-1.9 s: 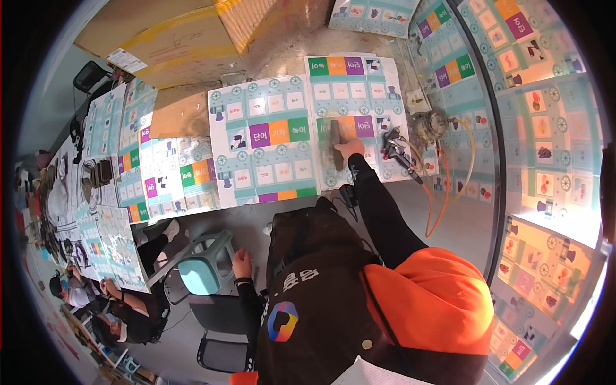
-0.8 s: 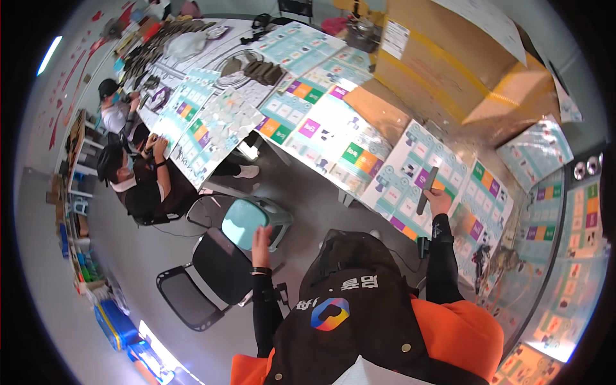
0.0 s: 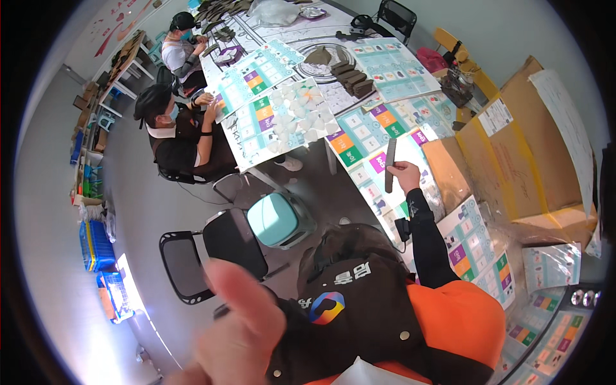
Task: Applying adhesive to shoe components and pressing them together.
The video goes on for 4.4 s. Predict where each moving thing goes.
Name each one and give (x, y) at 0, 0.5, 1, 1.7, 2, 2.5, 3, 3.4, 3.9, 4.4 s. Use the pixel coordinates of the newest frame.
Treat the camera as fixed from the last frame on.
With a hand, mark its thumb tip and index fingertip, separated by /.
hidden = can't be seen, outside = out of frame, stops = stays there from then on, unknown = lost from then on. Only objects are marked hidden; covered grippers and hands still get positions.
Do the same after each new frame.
olive fabric strip: (390, 166) (360, 115) (329, 40) (312, 50) (313, 52) (309, 45) stops
left hand: outside (148, 202)/(166, 158) (256, 262)/(258, 263) (248, 213)/(250, 217) (244, 207)/(247, 212) (241, 211)/(244, 213) (257, 247)/(261, 248) (260, 252)/(264, 253) (272, 264)/(275, 266) (272, 261)/(275, 262)
right hand: (389, 168)/(394, 166) (361, 119)/(368, 117) (329, 42)/(335, 42) (310, 51)/(316, 51) (312, 51)/(318, 52) (326, 60)/(330, 64) (379, 127)/(383, 131) (386, 101)/(387, 107) (368, 92)/(377, 96) (369, 94)/(376, 93)

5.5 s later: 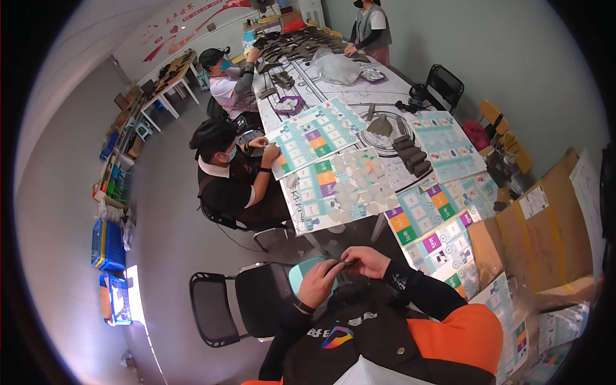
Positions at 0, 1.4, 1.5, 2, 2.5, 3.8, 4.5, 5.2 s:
small bunch of olive fabric strips: (339, 265) (372, 297) (385, 296) (435, 315) (436, 311) (385, 308) (386, 306) (405, 315)
left hand: (334, 274)/(342, 263) (375, 304)/(376, 295) (388, 301)/(388, 293) (448, 315)/(443, 313) (441, 322)/(444, 315) (381, 315)/(385, 307) (384, 314)/(386, 305) (406, 313)/(405, 311)
right hand: (348, 258)/(343, 258) (377, 309)/(381, 301) (387, 310)/(393, 303) (443, 323)/(436, 318) (443, 320)/(444, 313) (393, 323)/(401, 314) (391, 321)/(399, 311) (406, 328)/(412, 319)

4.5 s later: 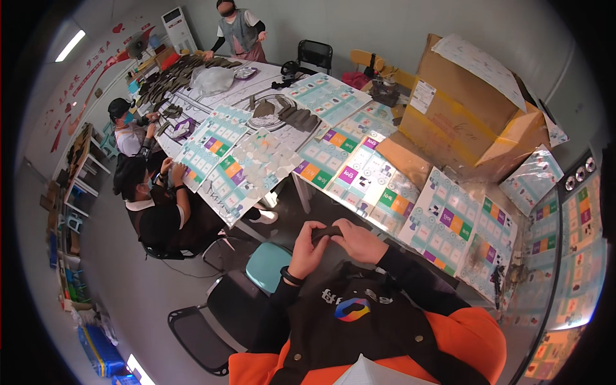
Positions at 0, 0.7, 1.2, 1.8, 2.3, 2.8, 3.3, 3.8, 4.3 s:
small bunch of olive fabric strips: (326, 232) (351, 232) (345, 233) (390, 230) (424, 229) (426, 233) stops
left hand: (327, 237)/(322, 228) (346, 226)/(345, 226) (347, 238)/(344, 229) (388, 234)/(389, 224) (409, 223)/(405, 216) (372, 189)/(370, 179) (413, 239)/(413, 227) (417, 234)/(416, 218) (421, 235)/(419, 219)
right hand: (336, 239)/(338, 228) (357, 240)/(356, 229) (358, 240)/(356, 231) (396, 236)/(398, 227) (427, 231)/(427, 227) (433, 238)/(433, 233) (428, 237)/(428, 230) stops

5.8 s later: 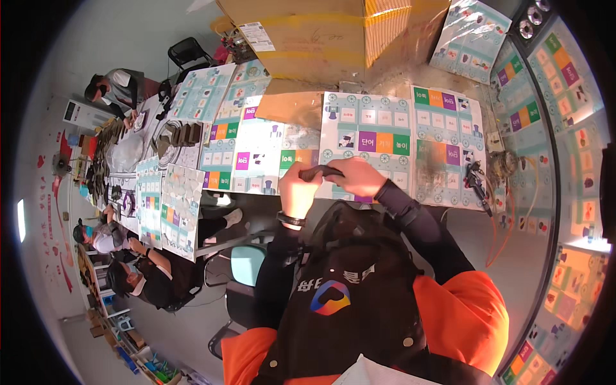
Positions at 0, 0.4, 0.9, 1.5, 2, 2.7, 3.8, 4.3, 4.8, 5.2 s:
olive fabric strip: hidden hidden hidden hidden (346, 201) (427, 170) stops
small bunch of olive fabric strips: (321, 171) (290, 219) (282, 247) (284, 245) (332, 208) hidden hidden hidden hidden hidden
glue spray gun with hoses: (475, 182) (475, 182) (475, 182) (475, 182) (475, 182) (475, 182) (451, 169) (447, 164) (445, 157) (446, 163)
left hand: (320, 176)/(312, 174) (293, 226)/(294, 215) (286, 250)/(288, 242) (288, 247)/(289, 240) (326, 214)/(319, 198) (329, 234)/(325, 232) (418, 195)/(420, 183) (419, 196)/(422, 177) (419, 196)/(421, 184) (418, 197)/(420, 184)
right hand: (331, 177)/(329, 169) (305, 226)/(300, 227) (295, 254)/(296, 251) (300, 251)/(296, 242) (358, 205)/(360, 200) (421, 169)/(426, 168) (454, 176)/(447, 169) (451, 172)/(445, 167) (449, 166)/(444, 161) (451, 174)/(444, 167)

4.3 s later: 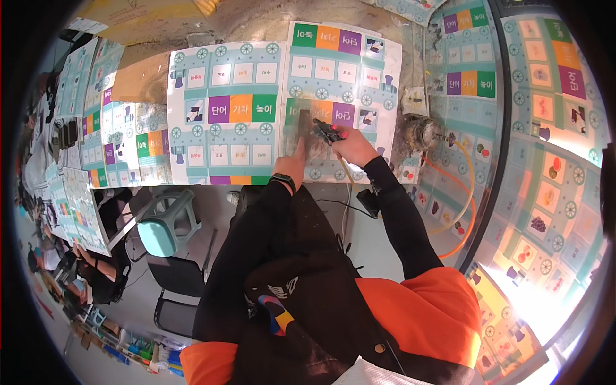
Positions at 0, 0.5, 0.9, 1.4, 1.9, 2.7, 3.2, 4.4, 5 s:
olive fabric strip: (303, 131) (303, 131) (303, 131) (303, 131) (303, 131) (312, 128) (285, 128) (54, 154) (57, 124)
small bunch of olive fabric strips: hidden hidden hidden hidden hidden (204, 245) (201, 251) (191, 255) hidden
glue spray gun with hoses: (329, 133) (326, 124) (326, 134) (350, 117) (369, 140) stops
left hand: (297, 164)/(302, 141) (295, 165)/(300, 148) (296, 165)/(300, 148) (294, 165)/(300, 145) (208, 190)/(205, 180) (202, 247)/(202, 242) (203, 257)/(203, 251) (202, 260)/(203, 259) (166, 270)/(170, 268)
right hand: (334, 145)/(328, 134) (331, 137)/(328, 126) (331, 150)/(327, 135) (348, 133)/(353, 121) (323, 140)/(332, 134) (311, 127)/(323, 127) (283, 130)/(295, 126) (55, 155)/(56, 145) (57, 126)/(58, 119)

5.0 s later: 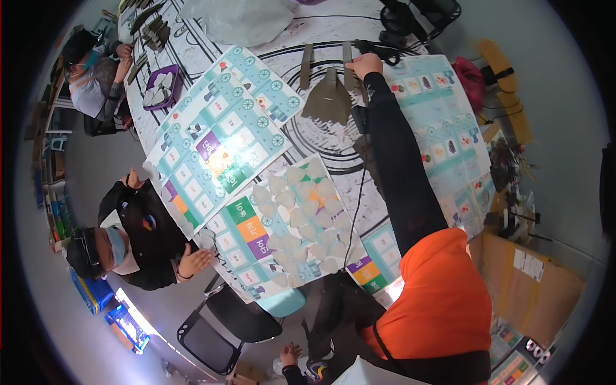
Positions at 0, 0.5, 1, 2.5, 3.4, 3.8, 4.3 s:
small bunch of olive fabric strips: hidden hidden hidden (282, 310) (313, 381) (366, 358) (418, 335)
left hand: (290, 345)/(292, 343) (290, 350)/(292, 347) (285, 336)/(286, 333) (283, 327)/(283, 327) (315, 382)/(317, 374) (364, 360)/(365, 355) (415, 336)/(421, 333)
right hand: (344, 66)/(354, 63) (346, 63)/(350, 61) (421, 140)/(429, 134) (397, 180)/(408, 169) (335, 380)/outside (370, 362)/(372, 356) (418, 336)/(423, 333)

